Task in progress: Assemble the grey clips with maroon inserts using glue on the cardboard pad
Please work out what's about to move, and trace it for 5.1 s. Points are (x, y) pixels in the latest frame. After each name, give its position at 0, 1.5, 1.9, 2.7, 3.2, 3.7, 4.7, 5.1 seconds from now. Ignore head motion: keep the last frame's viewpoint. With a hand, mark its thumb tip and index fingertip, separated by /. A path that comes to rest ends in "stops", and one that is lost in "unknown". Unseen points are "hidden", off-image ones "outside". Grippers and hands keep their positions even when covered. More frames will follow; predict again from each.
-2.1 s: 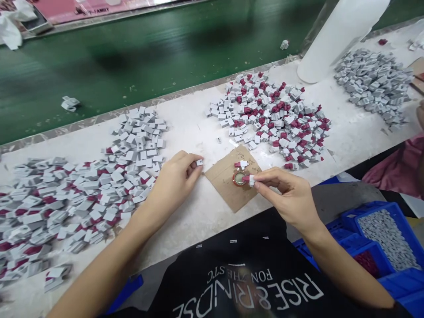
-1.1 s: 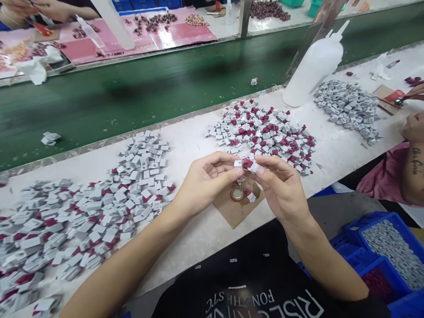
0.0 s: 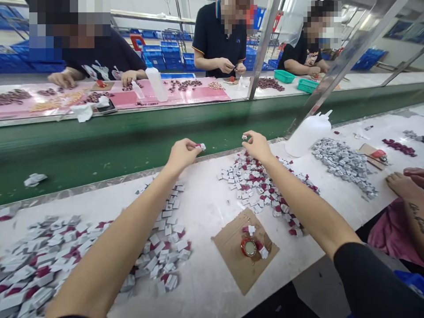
grey piece with maroon insert: (201, 147) (165, 187) stops
grey piece with maroon insert: (245, 138) (282, 234) (281, 248) (276, 261) (274, 260) (275, 260) (278, 237) (270, 232)
small grey clip: hidden hidden hidden (228, 226) (240, 231) (242, 228) (260, 221) (255, 219)
left hand: (202, 149)/(197, 152) (190, 225)/(186, 223) (178, 221)/(180, 212) (231, 231)/(227, 218) (249, 235)/(243, 228) (252, 236)/(244, 225) (269, 231)/(263, 220) (263, 229)/(259, 218)
right hand: (244, 145)/(241, 138) (282, 228)/(281, 223) (285, 242)/(283, 236) (276, 253)/(274, 253) (271, 254)/(267, 255) (272, 252)/(269, 254) (273, 223)/(275, 224) (266, 221)/(267, 223)

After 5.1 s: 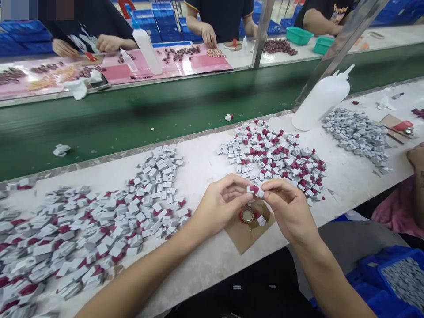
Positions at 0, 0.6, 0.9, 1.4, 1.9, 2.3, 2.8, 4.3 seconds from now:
grey piece with maroon insert: (257, 191) (209, 147) (177, 114) (158, 133) stops
grey piece with maroon insert: (229, 117) (229, 117) (225, 127) (219, 142) (266, 212) (273, 230) (268, 230) (271, 187)
small grey clip: (250, 189) (218, 154) hidden hidden hidden hidden hidden hidden
small grey clip: hidden hidden hidden hidden (206, 177) (219, 186) hidden (232, 183)
left hand: (257, 197)/(254, 188) (222, 158)/(220, 154) (190, 122)/(186, 120) (183, 162)/(183, 158) (208, 180)/(206, 176) (218, 189)/(220, 187) (233, 184)/(233, 180) (241, 188)/(246, 181)
right hand: (260, 190)/(262, 192) (224, 153)/(224, 152) (206, 119)/(208, 117) (217, 147)/(226, 142) (269, 212)/(266, 204) (275, 220)/(268, 217) (267, 221)/(263, 220) (267, 182)/(265, 178)

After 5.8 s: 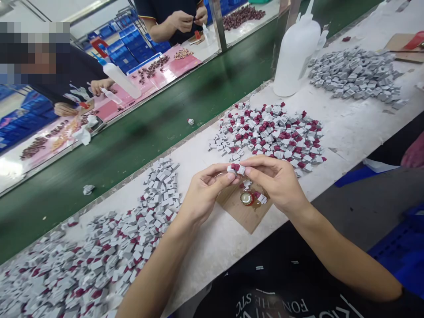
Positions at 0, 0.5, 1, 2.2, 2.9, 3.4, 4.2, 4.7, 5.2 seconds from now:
grey piece with maroon insert: (238, 169) (237, 174) (216, 164) (161, 140) (50, 202) stops
grey piece with maroon insert: (191, 122) (191, 122) (191, 122) (195, 141) (220, 202) (250, 207) (247, 203) (241, 205) (243, 183)
small grey clip: (231, 170) (228, 175) (207, 167) hidden hidden hidden hidden hidden hidden
small grey clip: hidden hidden hidden hidden hidden hidden hidden (210, 190) (211, 177)
left hand: (241, 174)/(236, 168) (244, 183)/(236, 176) (221, 172)/(215, 167) (173, 138)/(159, 136) (234, 192)/(238, 189) (183, 203)/(187, 194) (179, 195)/(182, 193) (209, 191)/(213, 189) (218, 179)/(215, 174)
right hand: (241, 169)/(239, 165) (234, 176)/(234, 173) (209, 166)/(211, 163) (209, 143)/(210, 141) (238, 194)/(238, 187) (266, 197)/(267, 198) (262, 197)/(260, 200) (254, 201)/(254, 204) (253, 180)/(253, 178)

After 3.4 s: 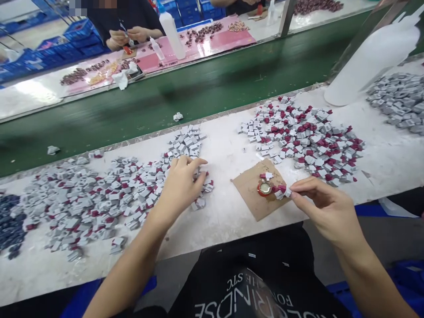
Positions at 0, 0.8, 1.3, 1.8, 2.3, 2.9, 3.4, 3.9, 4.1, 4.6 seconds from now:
grey piece with maroon insert: (284, 191) (281, 187) (274, 186) (289, 166) (290, 142) (279, 146) (265, 140) (238, 93) (228, 94) (205, 97)
grey piece with maroon insert: hidden (321, 63) (321, 63) (321, 63) (321, 63) (321, 63) (321, 63) (262, 82) (257, 86) (243, 105)
small grey clip: hidden hidden (230, 168) (242, 156) (265, 147) (264, 149) (255, 143) hidden hidden hidden
left hand: (204, 170)/(208, 165) (200, 162)/(201, 163) (230, 169)/(232, 169) (249, 159)/(244, 155) (277, 153)/(269, 146) (278, 157)/(267, 150) (267, 151)/(256, 145) (238, 99)/(236, 100) (229, 95)/(224, 96) (246, 106)/(245, 111)
right hand: (289, 191)/(290, 192) (284, 190)/(282, 192) (277, 190)/(276, 193) (287, 170)/(285, 170) (288, 146)/(285, 145) (278, 152)/(274, 149) (265, 144)/(260, 143) (258, 85)/(257, 82) (248, 85)/(254, 81) (246, 110)/(246, 111)

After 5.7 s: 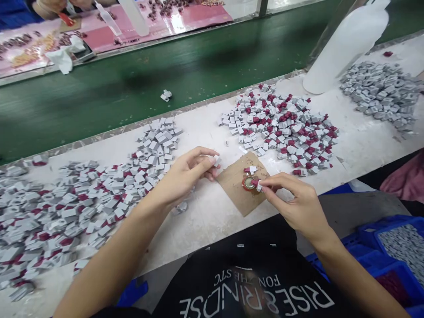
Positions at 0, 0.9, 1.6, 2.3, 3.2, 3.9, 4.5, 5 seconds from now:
grey piece with maroon insert: (256, 184) (272, 153) (257, 150) (191, 77) (126, 109) stops
grey piece with maroon insert: hidden hidden hidden (288, 102) (243, 162) (264, 186) (264, 180) (257, 185)
small grey clip: (217, 160) (246, 153) (244, 157) hidden hidden hidden hidden hidden
left hand: (219, 161)/(218, 158) (256, 161)/(248, 154) (254, 165)/(247, 163) (195, 74)/(189, 90) (241, 168)/(245, 167) (191, 192)/(191, 183) (165, 151)/(168, 144) (211, 166)/(214, 164)
right hand: (262, 187)/(257, 186) (271, 156)/(267, 156) (254, 159)/(250, 158) (285, 109)/(287, 106) (245, 171)/(247, 164) (273, 185)/(269, 183) (271, 178)/(268, 178) (265, 186)/(260, 186)

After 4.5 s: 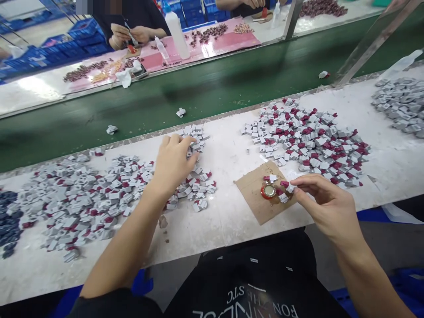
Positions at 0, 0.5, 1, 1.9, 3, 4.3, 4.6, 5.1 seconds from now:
grey piece with maroon insert: (288, 186) (283, 189) (293, 185) (293, 166) (226, 92) (206, 102) stops
grey piece with maroon insert: (323, 75) (323, 75) (323, 75) (323, 75) (261, 89) (310, 148) (314, 155) (308, 165)
small grey clip: hidden (234, 166) (245, 169) (271, 171) hidden hidden hidden hidden
left hand: (195, 152)/(198, 146) (234, 169)/(236, 168) (250, 173)/(248, 168) (285, 180)/(278, 174) (228, 97)/(226, 100) (208, 138)/(207, 138) (207, 140)/(207, 141) (272, 164)/(265, 163)
right hand: (294, 186)/(291, 186) (287, 193)/(282, 193) (288, 186)/(285, 186) (282, 174)/(280, 170) (257, 84)/(261, 81) (306, 154)/(301, 144) (305, 162)/(307, 153) (291, 171)/(295, 163)

